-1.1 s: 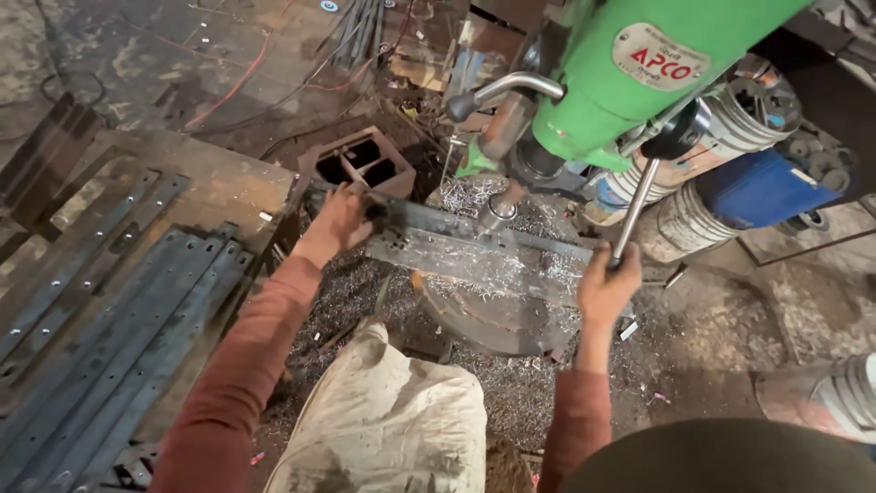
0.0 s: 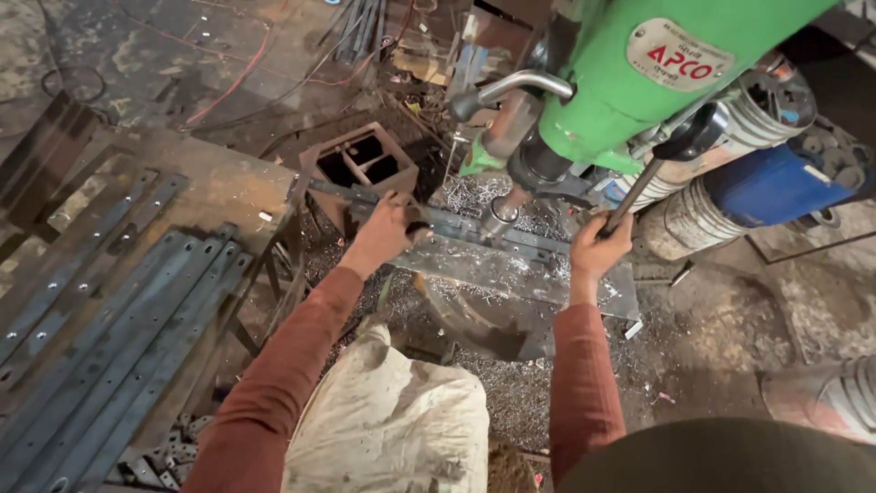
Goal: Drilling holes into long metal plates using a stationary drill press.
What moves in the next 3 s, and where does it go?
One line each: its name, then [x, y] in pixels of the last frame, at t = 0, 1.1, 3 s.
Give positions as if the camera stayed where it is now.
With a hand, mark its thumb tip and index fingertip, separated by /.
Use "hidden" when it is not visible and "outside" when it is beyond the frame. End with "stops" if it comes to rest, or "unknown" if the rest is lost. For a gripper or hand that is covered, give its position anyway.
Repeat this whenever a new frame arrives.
long drilled metal plate: [427, 219] [65, 311] hidden
drill press feed lever with black grip: [630, 199] [652, 192] [647, 215]
left hand: [429, 234]/[419, 218] [88, 336]/[67, 333] [413, 408]/[418, 398]
right hand: [606, 215]/[604, 218] [625, 235]/[625, 241] outside/[462, 473]

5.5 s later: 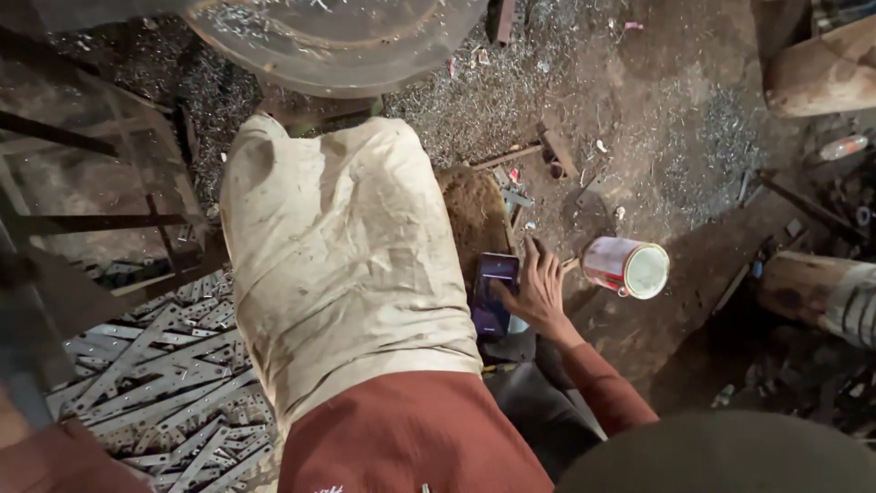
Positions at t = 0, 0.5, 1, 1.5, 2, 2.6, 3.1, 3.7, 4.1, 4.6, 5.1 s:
long drilled metal plate: hidden hidden outside outside outside outside [84, 44] outside outside outside outside
right hand: [491, 288]/[529, 240] [503, 257]/[552, 199] outside outside outside outside outside outside outside outside outside

